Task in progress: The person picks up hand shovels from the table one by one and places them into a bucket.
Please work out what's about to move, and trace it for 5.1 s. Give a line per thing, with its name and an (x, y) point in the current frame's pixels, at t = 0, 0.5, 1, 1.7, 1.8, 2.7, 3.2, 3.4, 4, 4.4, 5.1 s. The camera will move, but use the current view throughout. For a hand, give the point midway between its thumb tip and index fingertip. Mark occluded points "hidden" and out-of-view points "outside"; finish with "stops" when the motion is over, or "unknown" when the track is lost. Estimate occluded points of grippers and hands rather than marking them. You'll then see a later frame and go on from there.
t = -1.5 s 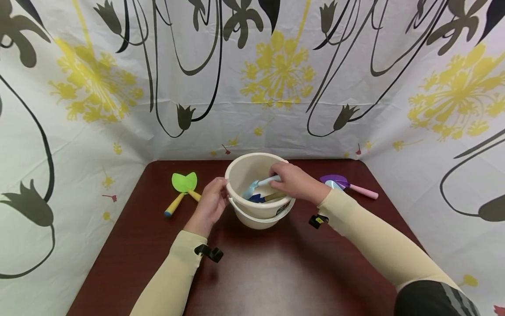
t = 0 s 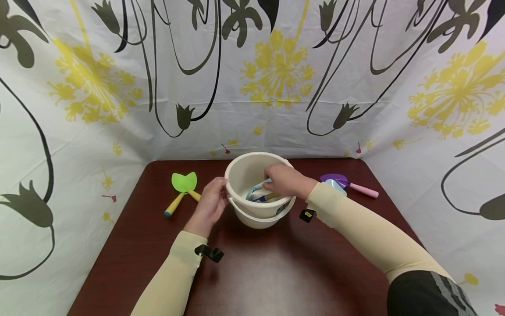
right hand: (271, 184) (274, 185) (279, 185) (280, 184) (279, 185) (316, 164) (339, 183) (344, 191) (350, 209) stops

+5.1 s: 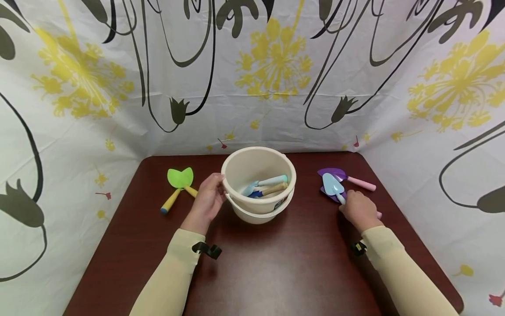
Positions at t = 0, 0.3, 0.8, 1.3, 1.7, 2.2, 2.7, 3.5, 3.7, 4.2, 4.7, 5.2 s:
light blue pointed toy trowel: (338, 194) (337, 195) (337, 195) (338, 195) (339, 194) (339, 192) (339, 186) (332, 171) (331, 167) (316, 160) (299, 165) (278, 176)
right hand: (350, 206) (349, 205) (350, 204) (351, 201) (349, 198) (348, 195) (351, 188) (351, 174) (351, 170) (337, 162) (321, 165) (299, 173)

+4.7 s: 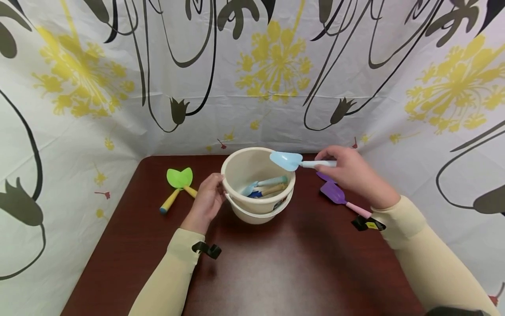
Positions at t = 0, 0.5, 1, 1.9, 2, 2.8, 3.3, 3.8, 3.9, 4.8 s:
light blue pointed toy trowel: (301, 163) (282, 175) (266, 187) (259, 189) (259, 189) (260, 191) (260, 194) (261, 195) (261, 196) (267, 196)
right hand: (321, 165) (298, 174) (280, 184) (268, 191) (268, 190) (266, 192) (269, 191) (271, 191) (271, 190) (284, 173)

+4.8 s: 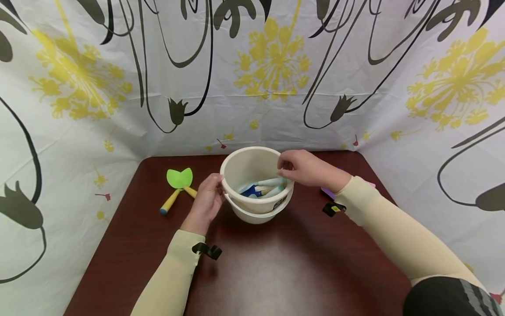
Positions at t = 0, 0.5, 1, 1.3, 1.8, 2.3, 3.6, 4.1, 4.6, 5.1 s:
purple square shovel with pink handle: (330, 193) (330, 193) (330, 193) (330, 193) (330, 193) (346, 200) (345, 197) (346, 198) (344, 196) (340, 193)
right hand: (283, 173) (316, 176) (348, 195) (357, 203) (365, 206) (363, 210) (361, 204) (361, 203) (362, 199) (360, 196)

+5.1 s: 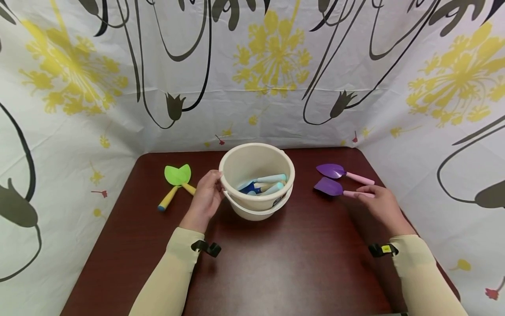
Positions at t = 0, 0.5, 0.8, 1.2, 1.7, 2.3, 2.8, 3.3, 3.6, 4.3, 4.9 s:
purple square shovel with pink handle: (344, 193) (342, 182) (339, 175) (337, 165) (328, 152) (299, 152) (282, 155) (277, 158) (274, 160) (267, 168) (262, 172)
right hand: (360, 193) (359, 182) (355, 176) (354, 167) (344, 154) (316, 155) (298, 157) (289, 160) (281, 163) (274, 167) (270, 171)

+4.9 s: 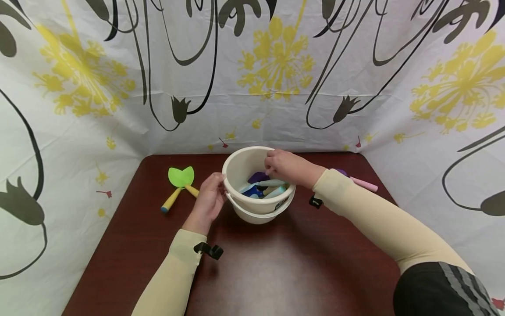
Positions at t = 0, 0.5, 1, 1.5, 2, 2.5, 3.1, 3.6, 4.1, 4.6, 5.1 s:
right hand: (273, 174) (274, 172) (275, 171) (280, 163) (323, 153) (354, 167) (366, 178) (365, 183) (366, 184) (364, 184) (363, 180)

